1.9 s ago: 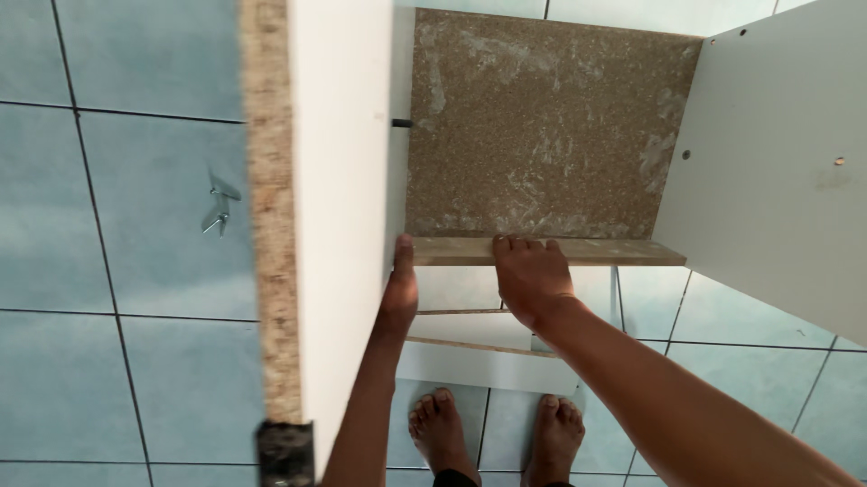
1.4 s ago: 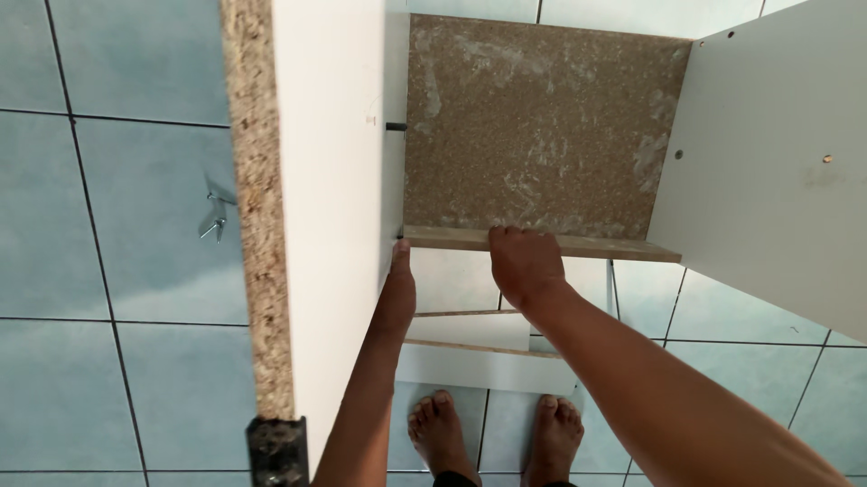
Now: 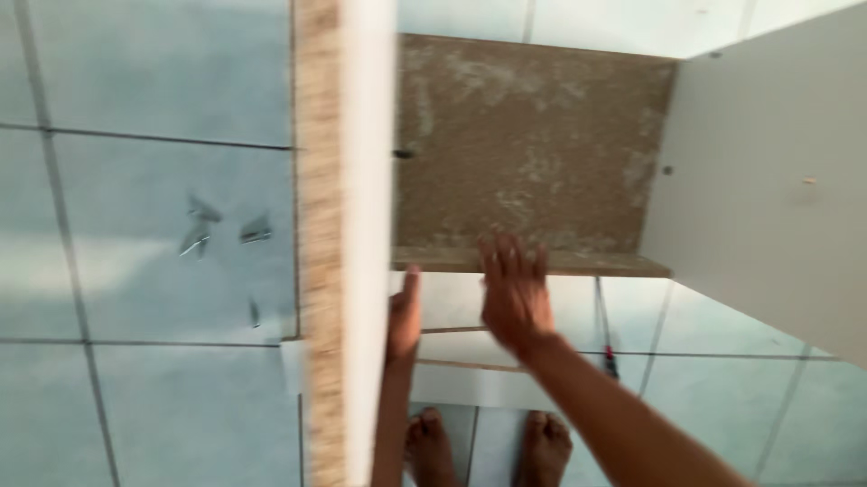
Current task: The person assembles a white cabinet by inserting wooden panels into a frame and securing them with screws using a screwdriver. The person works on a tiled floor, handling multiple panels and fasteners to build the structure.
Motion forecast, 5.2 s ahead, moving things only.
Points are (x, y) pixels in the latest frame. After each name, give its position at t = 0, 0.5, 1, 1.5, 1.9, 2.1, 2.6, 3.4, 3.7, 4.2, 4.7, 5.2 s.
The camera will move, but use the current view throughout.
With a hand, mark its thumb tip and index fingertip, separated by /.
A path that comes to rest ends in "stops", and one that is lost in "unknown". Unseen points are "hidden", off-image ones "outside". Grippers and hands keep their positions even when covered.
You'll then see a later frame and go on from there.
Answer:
narrow wooden panel: (528, 262) (532, 258) (521, 266) (532, 257) (551, 264) (547, 272) (536, 269) (553, 301) stops
silver screw: (253, 313) (253, 313) (253, 313) (253, 313) (253, 313) (253, 313) (253, 313) (253, 313) (253, 313) (253, 313) (253, 313) (249, 339)
left hand: (403, 263)/(366, 247) (581, 293)/(563, 287) (643, 266)/(646, 267) (452, 317)/(454, 307) (387, 285)/(392, 261) (382, 284)/(380, 259) (376, 287)/(384, 267) (357, 434)/(361, 420) (286, 398)/(287, 384) (281, 323)/(266, 316) (293, 398)/(270, 373) (268, 349)/(254, 345)
right hand: (490, 276)/(487, 238) (708, 316)/(722, 305) (723, 294)/(731, 286) (679, 299)/(681, 275) (682, 309)/(680, 271) (681, 312)/(680, 271) (671, 314)/(672, 268) (619, 413)/(620, 380) (533, 405)/(525, 380) (343, 385)/(338, 360) (469, 387)/(461, 345) (478, 407)/(467, 347)

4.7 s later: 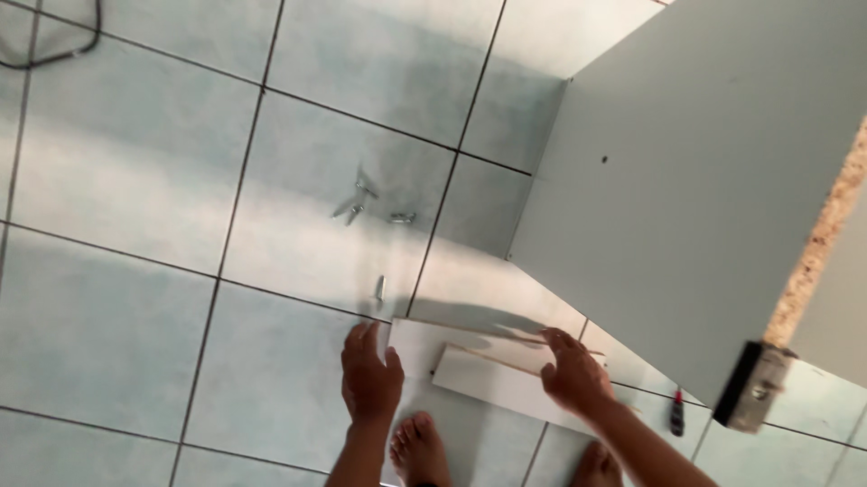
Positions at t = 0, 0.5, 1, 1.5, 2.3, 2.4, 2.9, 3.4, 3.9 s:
silver screw: (381, 287) (372, 286) (445, 318) (592, 355) (860, 451) (854, 441) (753, 367) (720, 347) (740, 346)
left hand: (391, 350)/(374, 323) (376, 302)/(362, 296) (445, 316)/(449, 326) (601, 363)/(594, 355) (783, 456)/(760, 436) (772, 462)/(747, 441) (706, 372)/(689, 362) (697, 363)/(702, 361) (729, 370)/(737, 357)
right hand: (551, 368)/(544, 333) (553, 389)/(545, 337) (563, 390)/(555, 337) (596, 372)/(581, 353) (854, 462)/(843, 449) (853, 453)/(840, 440) (757, 370)/(750, 365) (727, 348)/(719, 344) (750, 352)/(737, 346)

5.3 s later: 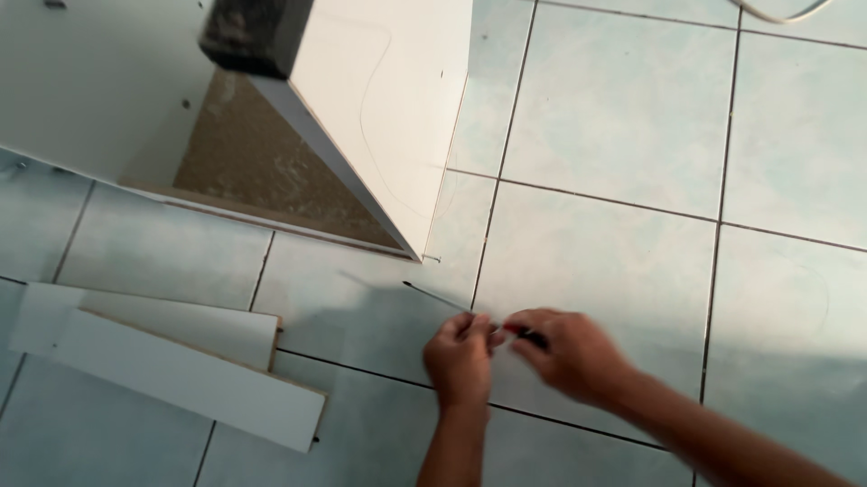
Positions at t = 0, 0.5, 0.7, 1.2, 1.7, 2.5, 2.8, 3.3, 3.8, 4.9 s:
silver screw: (431, 258) (454, 260) (455, 261) (451, 261) (450, 255) (450, 257) (449, 254) (444, 254) stops
red and black screwdriver: (499, 326) (557, 288) (550, 289) (542, 285) (541, 280) (544, 280) (544, 276) stops
left hand: (483, 318)/(484, 319) (464, 264)/(462, 263) (462, 257)/(466, 261) (458, 255)/(463, 256) (452, 253)/(461, 254) (453, 254)/(459, 253) (456, 257)/(459, 249) (453, 258)/(454, 251) (457, 260)/(452, 250) (453, 257)/(447, 251)
right hand: (512, 347)/(508, 327) (590, 301)/(585, 290) (586, 299)/(580, 289) (577, 295)/(570, 281) (575, 290)/(569, 280) (578, 292)/(572, 281) (578, 288)/(574, 278) (585, 288)/(587, 273) (588, 290)/(587, 298) (601, 275)/(591, 289)

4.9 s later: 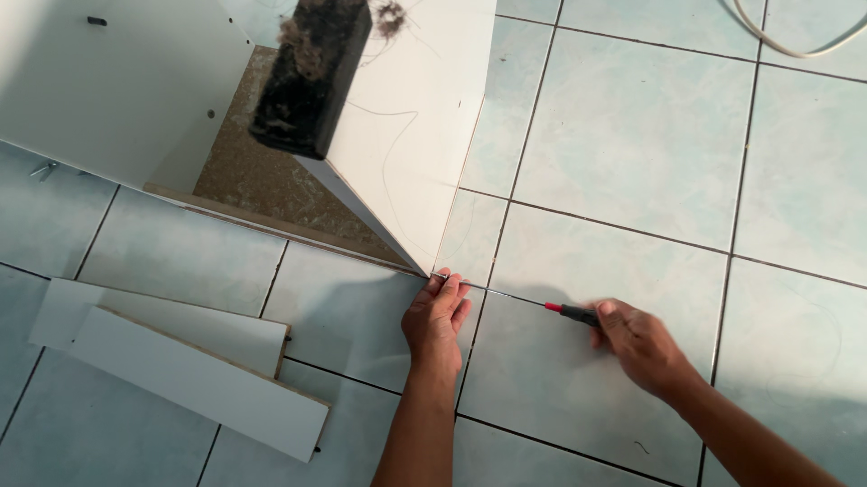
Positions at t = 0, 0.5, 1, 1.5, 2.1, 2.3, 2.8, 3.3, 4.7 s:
right hand: (600, 308)/(589, 321) (599, 319)/(593, 319) (599, 323)/(593, 319) (597, 325)/(589, 324) (592, 327)/(583, 320) (591, 319)/(593, 343) (590, 313)/(588, 335) (581, 317)/(583, 338) (563, 310)/(569, 325)

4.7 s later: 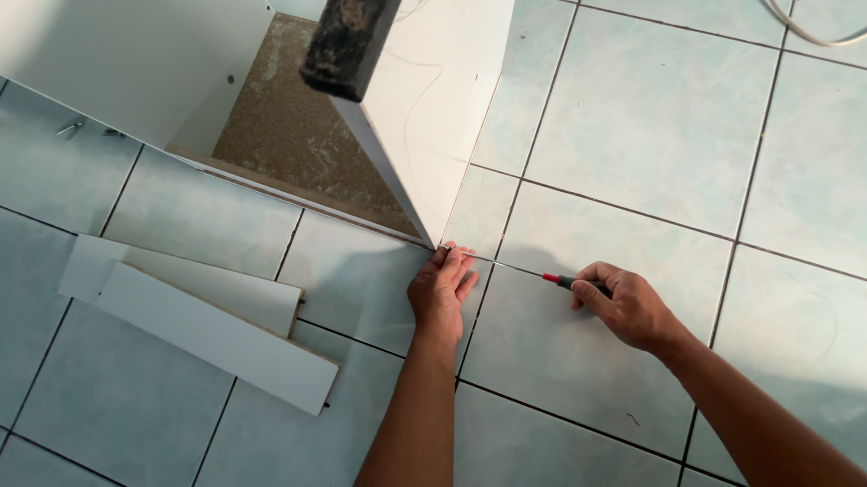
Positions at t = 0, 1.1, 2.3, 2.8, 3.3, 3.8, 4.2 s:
left hand: (454, 251)/(454, 244) (519, 267)/(522, 261) (510, 260)/(516, 256) (507, 256)/(512, 256) (501, 255)/(506, 254) (496, 252)/(500, 251) (494, 251)/(500, 249)
right hand: (574, 284)/(579, 300) (595, 284)/(587, 292) (594, 287)/(592, 285) (599, 286)/(594, 294) (598, 280)/(588, 298) stops

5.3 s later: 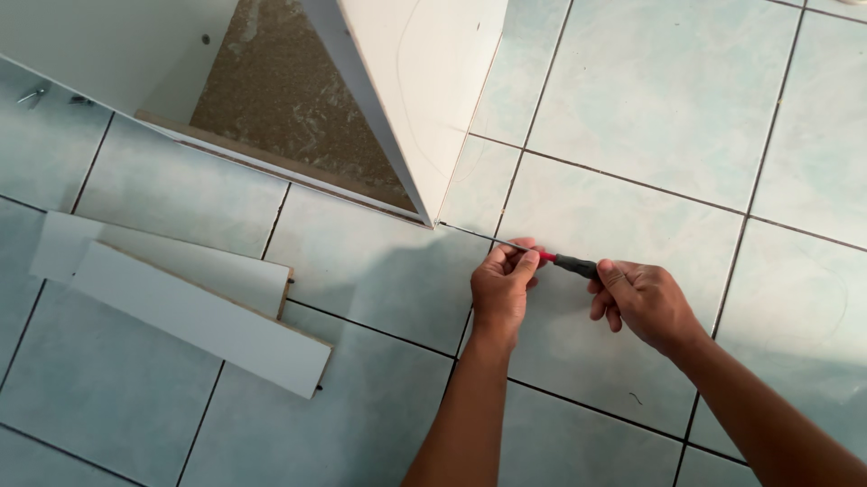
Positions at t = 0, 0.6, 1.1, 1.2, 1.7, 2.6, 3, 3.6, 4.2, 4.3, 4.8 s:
left hand: (526, 246)/(528, 240) (530, 250)/(536, 248) (522, 243)/(530, 247) (521, 243)/(529, 247) (506, 242)/(517, 239) (505, 243)/(513, 245) (501, 246)/(509, 242) (500, 248)/(504, 242) (498, 249)/(503, 243) stops
right hand: (598, 261)/(591, 293) (596, 260)/(582, 276) (592, 257)/(584, 278) (588, 264)/(583, 271) (577, 266)/(579, 273) (573, 260)/(578, 287) (570, 268)/(579, 271) (554, 278)/(555, 267) (542, 271)/(543, 262) (540, 269)/(539, 267) (562, 290)/(559, 269)

